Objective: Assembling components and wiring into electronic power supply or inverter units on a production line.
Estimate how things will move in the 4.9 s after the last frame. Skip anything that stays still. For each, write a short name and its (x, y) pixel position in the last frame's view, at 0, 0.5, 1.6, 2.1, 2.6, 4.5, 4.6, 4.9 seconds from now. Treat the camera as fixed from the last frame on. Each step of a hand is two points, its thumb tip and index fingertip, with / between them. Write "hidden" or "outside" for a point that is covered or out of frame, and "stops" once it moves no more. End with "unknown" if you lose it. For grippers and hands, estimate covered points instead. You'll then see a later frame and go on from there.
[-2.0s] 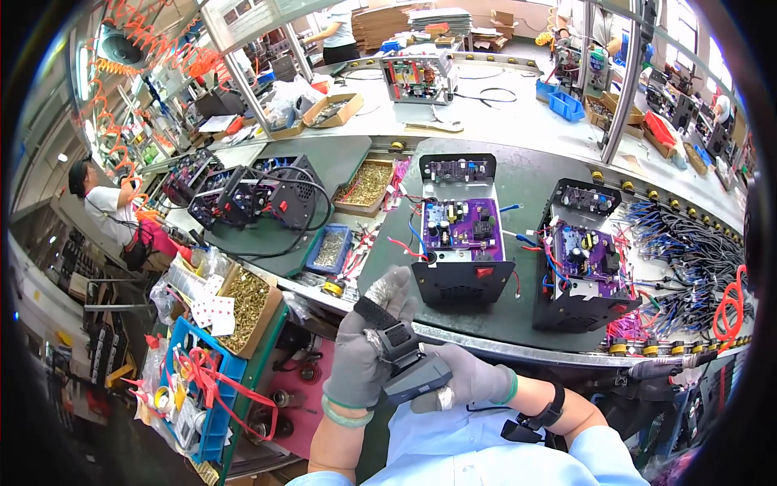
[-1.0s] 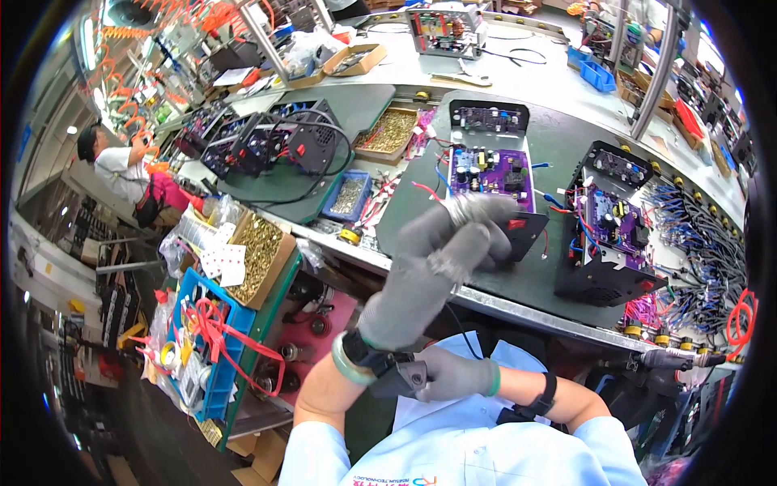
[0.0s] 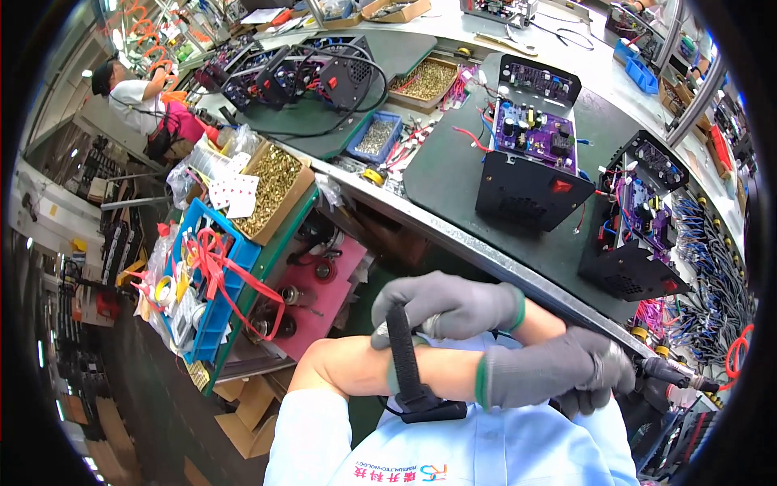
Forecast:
left hand: (620, 369)/(626, 382) (630, 353)/(623, 362) (344, 58)/(366, 19) (224, 63)/(212, 61) (357, 87)/(379, 36) (452, 176)/(455, 157) (464, 181)/(468, 164) (468, 169)/(469, 155)
right hand: (419, 338)/(370, 338) (410, 318)/(402, 323) (405, 330)/(395, 301) (400, 336)/(388, 303) (383, 348)/(362, 301) (376, 311)/(363, 272) (369, 324)/(356, 280) (381, 294)/(370, 247)

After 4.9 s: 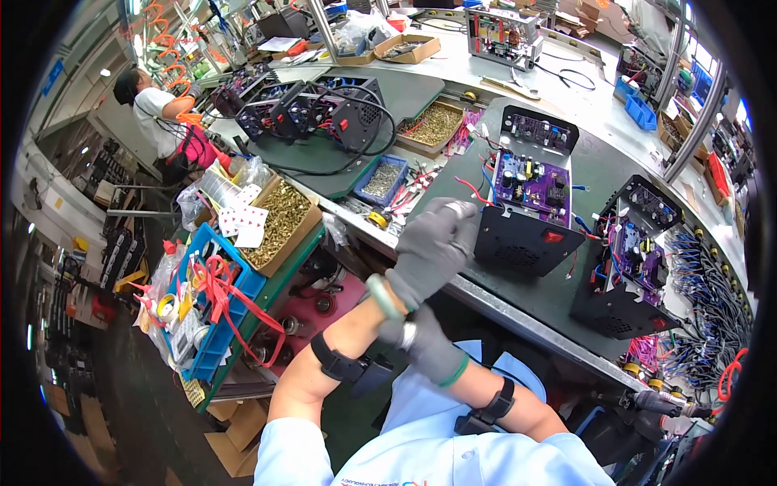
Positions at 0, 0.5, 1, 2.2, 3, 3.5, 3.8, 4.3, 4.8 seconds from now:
open black chassis with purple circuit board: (532, 192) (532, 192) (532, 192) (532, 192) (510, 203) (467, 200) (451, 192) (482, 206) (558, 234)
open black chassis with purple circuit board: (631, 260) (631, 260) (631, 260) (631, 260) (631, 260) (651, 222) (633, 239) (654, 259) (682, 260)
dark green conveyor pallet: (561, 227) (561, 227) (561, 227) (561, 227) (561, 227) (561, 227) (561, 227) (579, 250) (589, 234)
left hand: (467, 219)/(469, 206) (449, 186)/(447, 181) (445, 175)/(446, 169) (531, 157)/(546, 138) (536, 123)/(522, 119) (434, 129)/(429, 131) (372, 166)/(382, 164) (427, 232)/(432, 218) (473, 205)/(491, 210)
right hand: (381, 333)/(372, 288) (363, 342)/(342, 329) (365, 327)/(346, 321) (409, 266)/(396, 256) (571, 354)/(605, 343) (635, 283)/(651, 272) (630, 290)/(642, 278) (650, 311)/(658, 304) (559, 305)/(571, 294)

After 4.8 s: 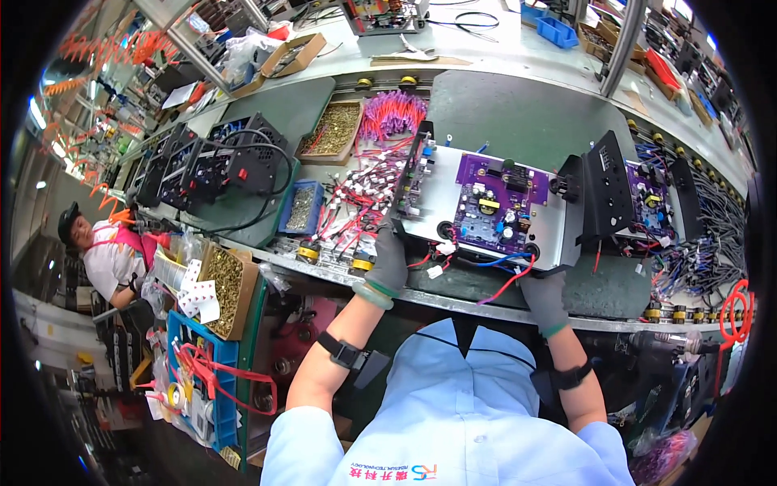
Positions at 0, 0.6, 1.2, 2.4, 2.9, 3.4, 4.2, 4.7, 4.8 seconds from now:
open black chassis with purple circuit board: (492, 204) (496, 184) stops
left hand: (389, 207)/(412, 202) (456, 237)/(430, 189) (590, 319)/(607, 296) (530, 309)/(531, 302) (493, 289)/(488, 288) (493, 257)/(483, 253) (515, 266)/(517, 277) (517, 224)/(519, 236) (520, 234)/(510, 237)
right hand: (518, 273)/(529, 256) (465, 346)/(474, 295) (425, 384)/(398, 332) (395, 378)/(363, 337) (392, 395)/(385, 363) (401, 358)/(402, 332) (468, 364)/(472, 339) (391, 367)/(403, 350) (392, 370)/(402, 356)

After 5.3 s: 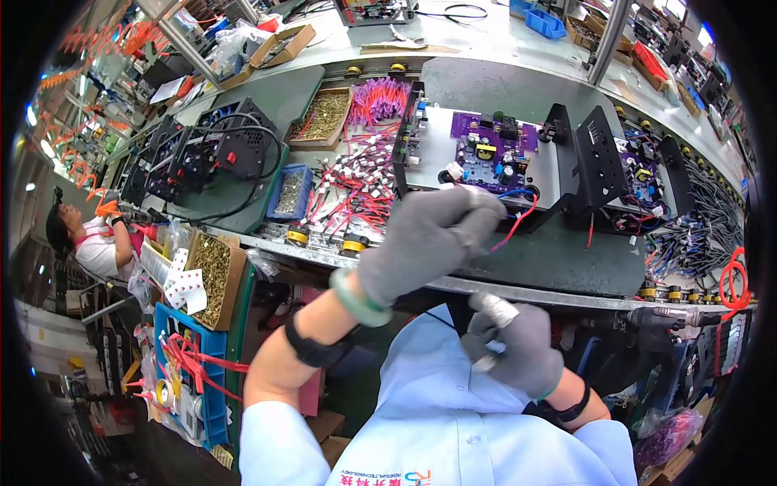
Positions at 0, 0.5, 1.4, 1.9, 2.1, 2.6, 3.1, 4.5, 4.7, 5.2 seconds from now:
open black chassis with purple circuit board: (488, 156) (488, 156) (495, 163) (489, 172) stops
left hand: (486, 211)/(492, 210) (375, 134)/(382, 122) (451, 122)/(456, 109) (447, 122)/(449, 121) (444, 123)/(445, 122) (447, 121)/(445, 120) (428, 102)/(437, 100) (513, 156)/(525, 122) (518, 176)/(529, 140) (431, 170)/(441, 151)
right hand: (471, 338)/(475, 297) (610, 209)/(614, 179) (528, 122)/(513, 110) (523, 122)/(509, 111) (524, 125)/(517, 121) (526, 133)/(527, 133) (522, 136)/(518, 128) (373, 351)/(370, 319) (387, 358)/(378, 316) (569, 190)/(563, 170)

